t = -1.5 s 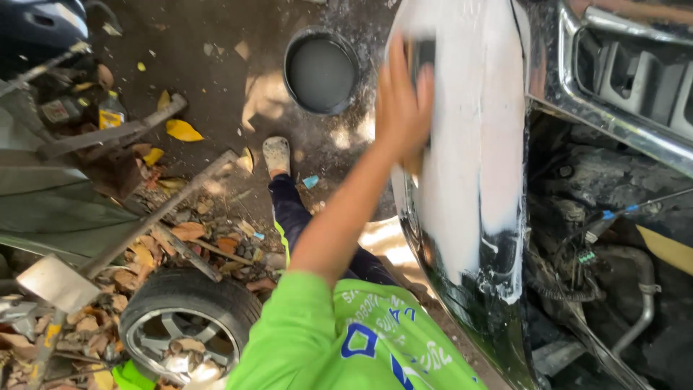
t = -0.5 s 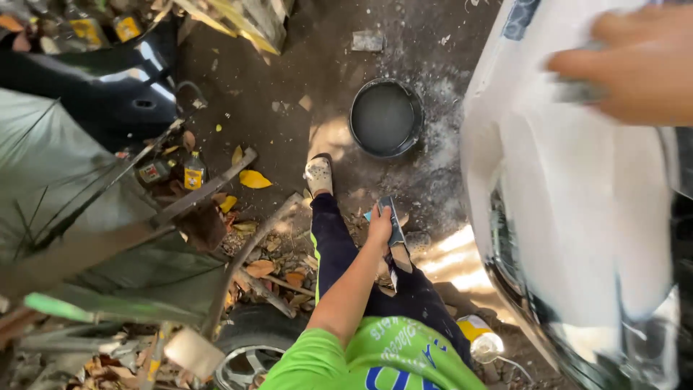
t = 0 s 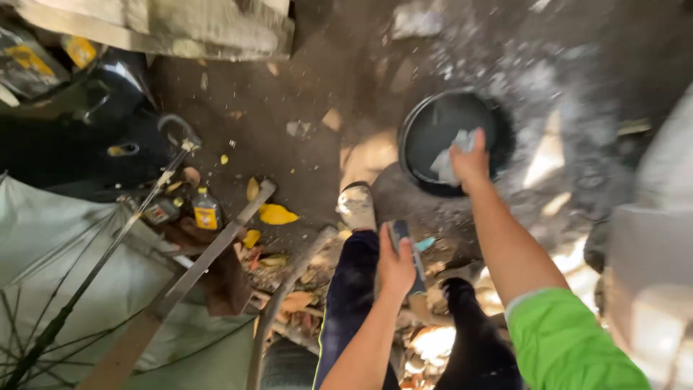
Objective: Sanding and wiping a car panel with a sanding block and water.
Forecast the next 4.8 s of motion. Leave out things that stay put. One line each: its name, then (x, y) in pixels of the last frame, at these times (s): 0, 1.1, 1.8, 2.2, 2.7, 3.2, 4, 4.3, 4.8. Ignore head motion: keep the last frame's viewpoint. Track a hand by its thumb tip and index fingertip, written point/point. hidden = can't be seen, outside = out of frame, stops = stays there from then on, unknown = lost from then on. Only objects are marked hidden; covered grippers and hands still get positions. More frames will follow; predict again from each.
wooden sanding block with black sandpaper: (412, 269) outside outside outside outside outside outside outside outside
gray wet rag: (453, 159) outside hidden hidden hidden hidden hidden hidden hidden
left hand: (404, 241)/(384, 226) outside outside outside outside outside outside outside outside
right hand: (445, 152)/(469, 128) outside unknown

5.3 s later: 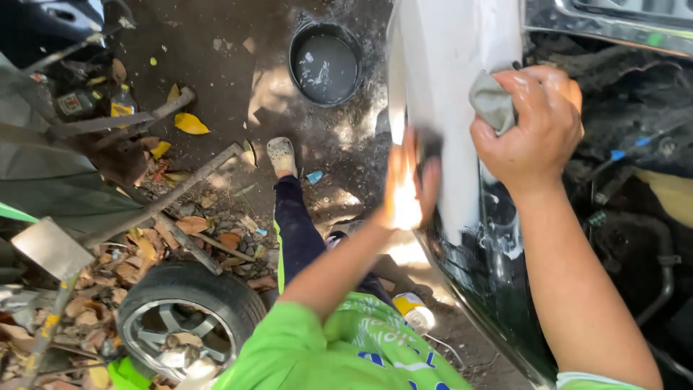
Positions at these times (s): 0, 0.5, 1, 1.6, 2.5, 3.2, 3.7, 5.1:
wooden sanding block with black sandpaper: (427, 173) (413, 78) (400, 57) (399, 60) (390, 60) (420, 185) (420, 152) (436, 199)
gray wet rag: (493, 102) (491, 100) (489, 103) (489, 101) (486, 99) (494, 95) (500, 90) (500, 93)
left hand: (430, 141)/(404, 105) (422, 64)/(393, 26) (411, 43)/(381, 13) (411, 59)/(382, 24) (404, 55)/(374, 22) (430, 169)/(403, 130) (431, 148)/(403, 109) (447, 198)/(419, 156)
right hand: (492, 118)/(498, 90) (490, 114)/(495, 88) (484, 115)/(491, 89) (483, 112)/(493, 91) (481, 113)/(488, 86) (498, 119)/(498, 94) (508, 117)/(506, 97) (502, 120)/(503, 98)

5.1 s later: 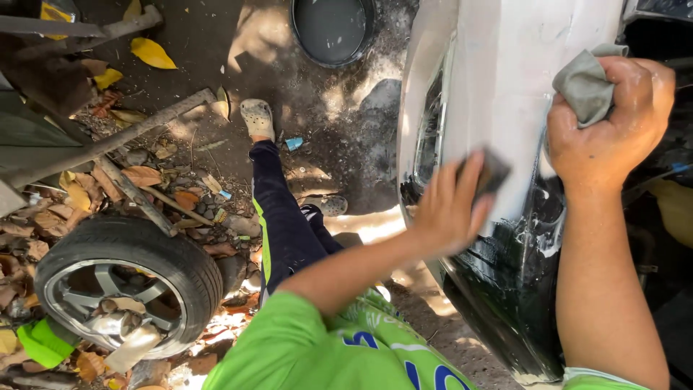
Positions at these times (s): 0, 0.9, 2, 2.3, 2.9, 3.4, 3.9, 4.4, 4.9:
wooden sanding block with black sandpaper: (480, 190) (505, 215) (536, 137) (547, 259) (542, 149) (532, 105) (546, 30) outside outside
gray wet rag: (586, 86) (657, 100) (595, 295) (621, 300) (612, 298) (606, 295) (584, 290) (564, 235) outside
left hand: (490, 190)/(473, 140) (510, 211)/(524, 162) (553, 140)/(551, 98) (554, 251)/(564, 207) (554, 165)/(546, 115) (561, 105)/(558, 56) (564, 32)/outside outside outside
right hand: (574, 116)/(591, 91) (640, 126)/(671, 95) (592, 293)/(620, 283) (635, 309)/(667, 294) (628, 304)/(658, 289) (603, 295)/(639, 289) (569, 288)/(612, 283) (546, 249)/(582, 212) outside

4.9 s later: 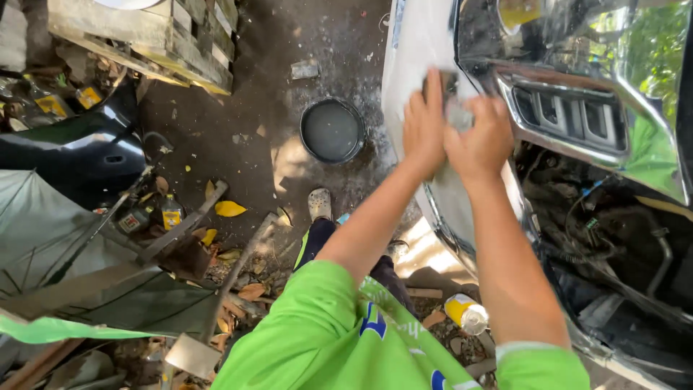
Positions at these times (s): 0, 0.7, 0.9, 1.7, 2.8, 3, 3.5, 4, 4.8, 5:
wooden sanding block with black sandpaper: (442, 108) (421, 76) (417, 51) (418, 29) (313, 155) (297, 161) (291, 158) (290, 108) (396, 84) (442, 90)
gray wet rag: (459, 115) (487, 169) (489, 170) (483, 161) (349, 142) (341, 134) (321, 129) outside (547, 284) (514, 216)
left hand: (448, 122)/(431, 79) (432, 56)/(409, 21) (431, 42)/(406, 9) outside (310, 137)/(310, 134) (298, 144)/(295, 142) (293, 141)/(286, 139) (296, 83)/(299, 80) (426, 82)/(443, 59) (459, 103)/(492, 88)
right hand: (450, 130)/(466, 118) (484, 165)/(493, 149) (484, 167)/(494, 150) (480, 159)/(489, 143) (354, 126)/(355, 131) (339, 127)/(349, 123) (325, 127)/(323, 123) outside (527, 279)/(562, 292) (502, 203)/(522, 220)

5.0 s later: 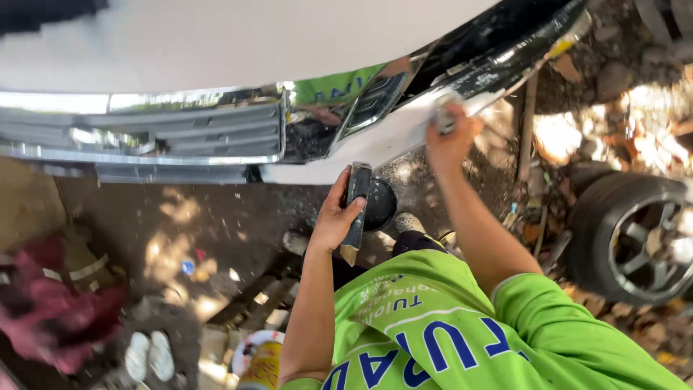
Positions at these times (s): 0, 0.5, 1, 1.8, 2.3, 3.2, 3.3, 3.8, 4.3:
wooden sanding block with black sandpaper: (355, 211) (303, 199) (282, 223) (234, 220) (334, 174) (341, 173) (311, 174) (286, 176) (299, 173)
gray wet rag: (445, 114) (356, 173) (299, 191) (217, 217) (265, 177) (260, 162) stops
left hand: (363, 201)/(347, 168) (304, 201)/(323, 174) (295, 207)/(303, 198) (219, 227)/(232, 206) (254, 176)/(277, 172) (253, 144)/(264, 148) stops
right hand: (433, 124)/(449, 107) (355, 176)/(368, 166) (282, 246)/(314, 223) (233, 223)/(251, 209) (319, 172)/(342, 188) (331, 166)/(347, 183) (300, 170)/(319, 187) (280, 172)/(303, 187) (292, 169)/(315, 182)

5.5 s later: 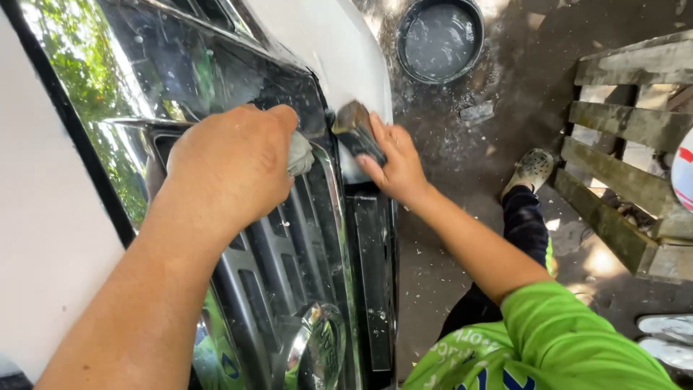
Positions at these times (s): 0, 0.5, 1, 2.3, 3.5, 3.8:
wooden sanding block with black sandpaper: (360, 133) (353, 78) (349, 31) (335, 33) (336, 46) (349, 125)
gray wet rag: (299, 155) (298, 159) (300, 155) (296, 148) (278, 101) (252, 66)
left hand: (270, 172)/(275, 144) (278, 176)/(273, 145) (278, 180)/(277, 147) (282, 176)/(277, 136) (285, 131)/(247, 84) (258, 100)/(225, 38)
right hand: (358, 146)/(373, 104) (350, 99)/(370, 53) (349, 58)/(366, 13) (336, 75)/(349, 27) (340, 73)/(345, 40) (349, 138)/(355, 95)

